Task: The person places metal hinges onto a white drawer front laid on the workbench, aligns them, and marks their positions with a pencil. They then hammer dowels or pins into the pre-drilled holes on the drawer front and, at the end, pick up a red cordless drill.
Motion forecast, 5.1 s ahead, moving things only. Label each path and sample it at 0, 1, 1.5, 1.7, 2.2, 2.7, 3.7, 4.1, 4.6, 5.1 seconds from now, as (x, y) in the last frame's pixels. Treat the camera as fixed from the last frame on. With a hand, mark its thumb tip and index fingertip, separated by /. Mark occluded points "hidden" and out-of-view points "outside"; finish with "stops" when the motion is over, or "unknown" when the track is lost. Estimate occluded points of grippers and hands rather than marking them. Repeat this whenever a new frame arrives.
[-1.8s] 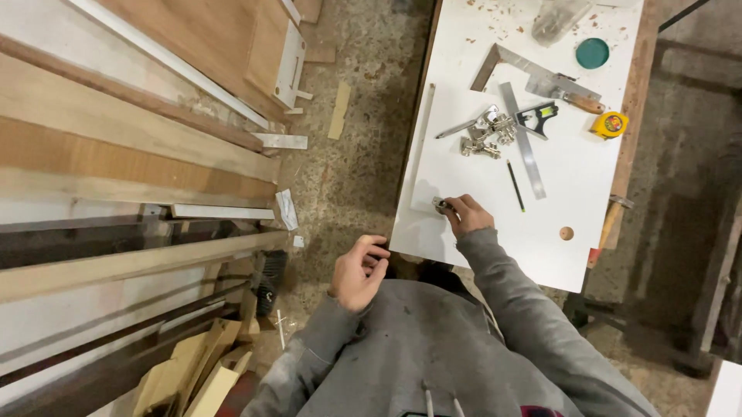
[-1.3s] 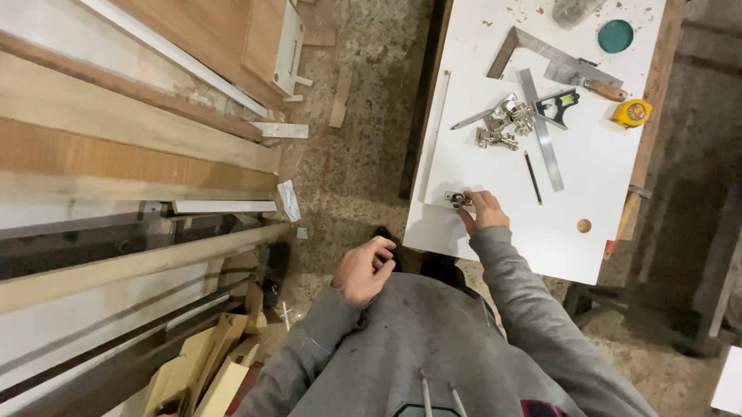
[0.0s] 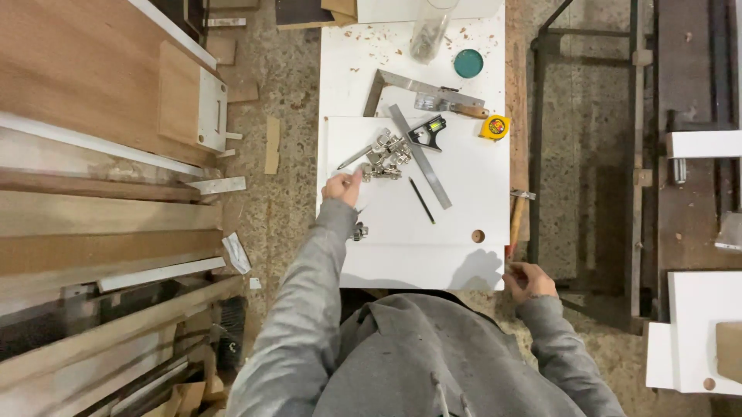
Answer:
metal cabinet hinge: (377, 171) (398, 234) (405, 251) (410, 251) (452, 255) (466, 263) (460, 247) (459, 242) (462, 225) (461, 227)
left hand: (362, 176)/(356, 180) (383, 238)/(384, 228) (395, 257)/(385, 246) (404, 257)/(389, 244) (446, 238)/(450, 226) (455, 213)/(506, 245) (437, 229)/(449, 231) (438, 232)/(450, 231) (388, 242)/(394, 234) (353, 266)/(358, 260)
right hand: (506, 277)/(514, 266) (419, 246)/(411, 236) (423, 266)/(421, 256) (429, 265)/(430, 255) (474, 265)/(470, 253) (484, 277)/(479, 266) (459, 276)/(469, 234) (463, 263)/(476, 232) (471, 229)/(470, 218) (471, 229)/(468, 218)

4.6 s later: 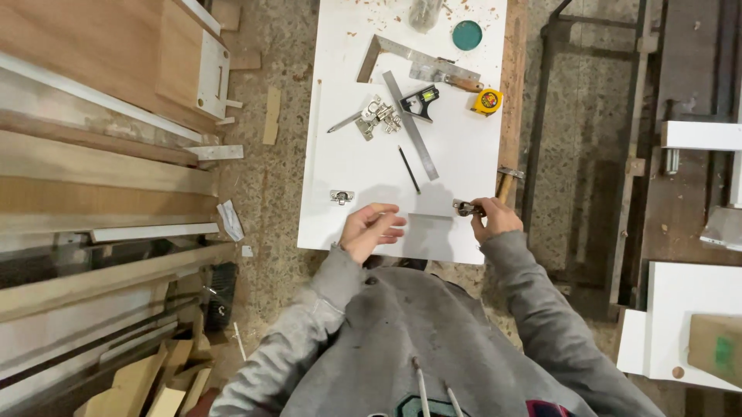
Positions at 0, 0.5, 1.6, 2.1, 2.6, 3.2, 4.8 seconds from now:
pile of metal hinges: (378, 117) (378, 117) (378, 117) (378, 117) (375, 105) (392, 99) (359, 28)
combination square: (409, 116) (409, 116) (409, 116) (409, 109) (408, 88) (428, 17) (428, 17)
black pencil: (409, 169) (409, 169) (409, 169) (409, 169) (418, 125) (457, 60) (457, 60)
left hand: (391, 216)/(398, 210) (354, 238)/(361, 233) (342, 234)/(350, 229) (326, 216)/(330, 211) (352, 155)/(363, 131) (370, 152)/(385, 125) (285, 309)/(283, 301)
right hand: (475, 214)/(474, 202) (475, 216)/(473, 204) (471, 215)/(468, 207) (416, 187)/(425, 160) (435, 143)/(430, 132) (406, 182)/(414, 165) unknown

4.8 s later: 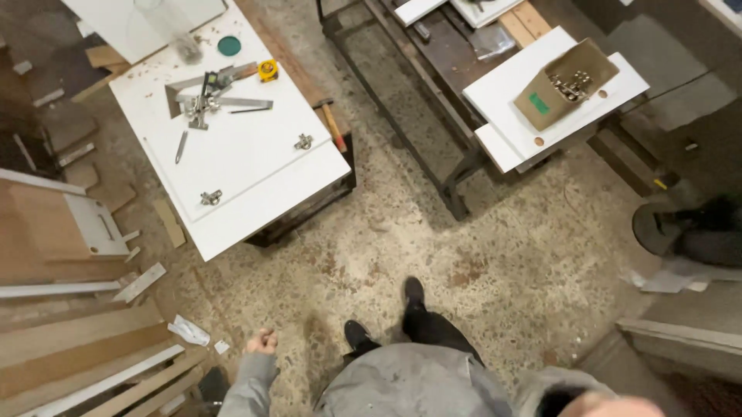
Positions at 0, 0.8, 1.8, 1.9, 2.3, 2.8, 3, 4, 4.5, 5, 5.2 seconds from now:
long white board strip: (427, 6) (427, 6) (427, 6) (427, 6) outside outside outside outside (308, 14) (260, 88) (261, 92)
left hand: (275, 332)/(271, 328) (371, 281)/(367, 277) outside outside (454, 3)/outside (453, 9)/(442, 10) (451, 5)/(441, 18) outside (190, 112)/(179, 67) (180, 169)/(177, 141) (183, 169)/(182, 141)

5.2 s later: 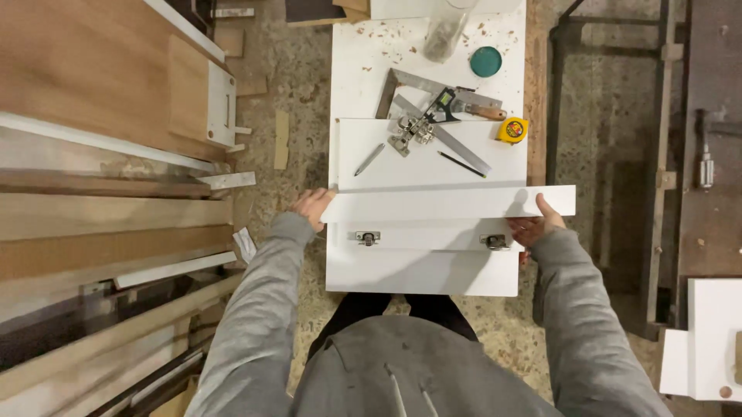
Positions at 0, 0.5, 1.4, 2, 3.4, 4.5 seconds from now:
long white board strip: (446, 204) (440, 205) (440, 203) (440, 206) (427, 215) (426, 214)
left hand: (321, 224)/(334, 193) (326, 204)/(318, 192) (324, 190)/(320, 188) (323, 209)/(335, 185) (355, 253)/(370, 203) (368, 246)/(371, 212)
right hand: (541, 194)/(518, 213) (536, 207)/(531, 216) (534, 191)/(568, 193) (528, 214)/(558, 195) (515, 255)/(512, 206) (504, 252)/(505, 217)

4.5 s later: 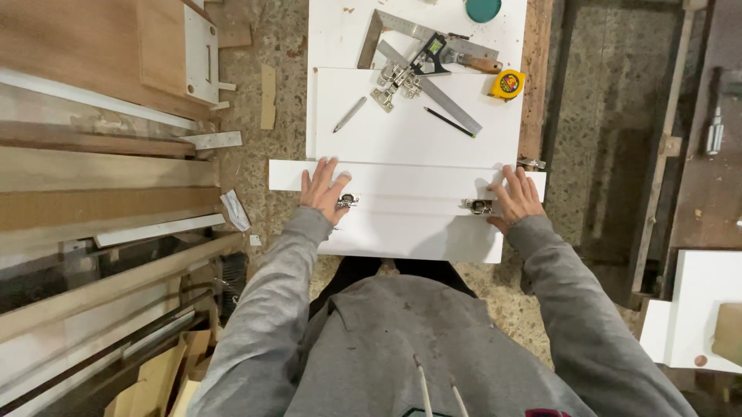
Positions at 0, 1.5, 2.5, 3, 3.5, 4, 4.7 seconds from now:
left hand: (346, 213)/(348, 177) (342, 217)/(347, 168) (342, 220)/(347, 168) (343, 220)/(346, 168) (341, 220)/(346, 168) (350, 225)/(350, 177) (404, 231)/(413, 199)
right hand: (488, 222)/(490, 186) (484, 216)/(485, 204) (486, 228)/(491, 180) (485, 231)/(488, 182) (484, 230)/(487, 181) (474, 230)/(484, 195) (496, 230)/(517, 205)

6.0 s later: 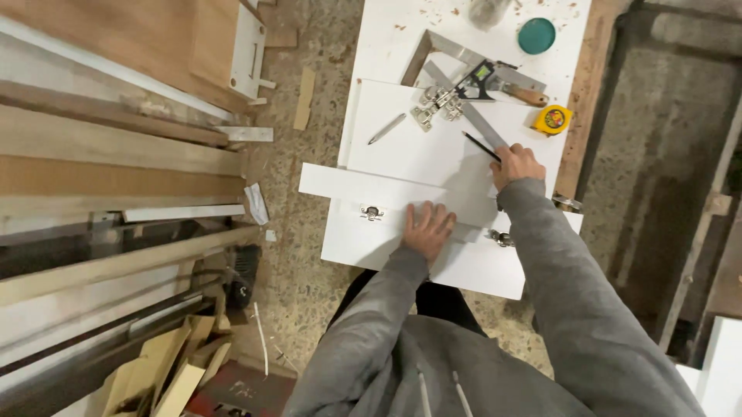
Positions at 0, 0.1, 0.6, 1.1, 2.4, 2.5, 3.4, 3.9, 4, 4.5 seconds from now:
black pencil: (485, 148) (482, 148) (492, 152) (489, 160) (520, 248) (519, 248) (516, 249) (517, 247) (515, 248) (541, 245)
left hand: (442, 232)/(452, 213) (441, 233)/(451, 214) (434, 247)/(456, 209) (438, 256)/(463, 212) (432, 226)/(463, 211) stops
right hand: (494, 166)/(499, 153) (492, 163)/(497, 154) (516, 174)/(519, 166) (496, 169)/(502, 164) (515, 245)/(514, 237) (513, 246)/(513, 237) (511, 247)/(510, 239) (512, 245)/(510, 238) (512, 245)/(510, 238) (543, 243)/(543, 239)

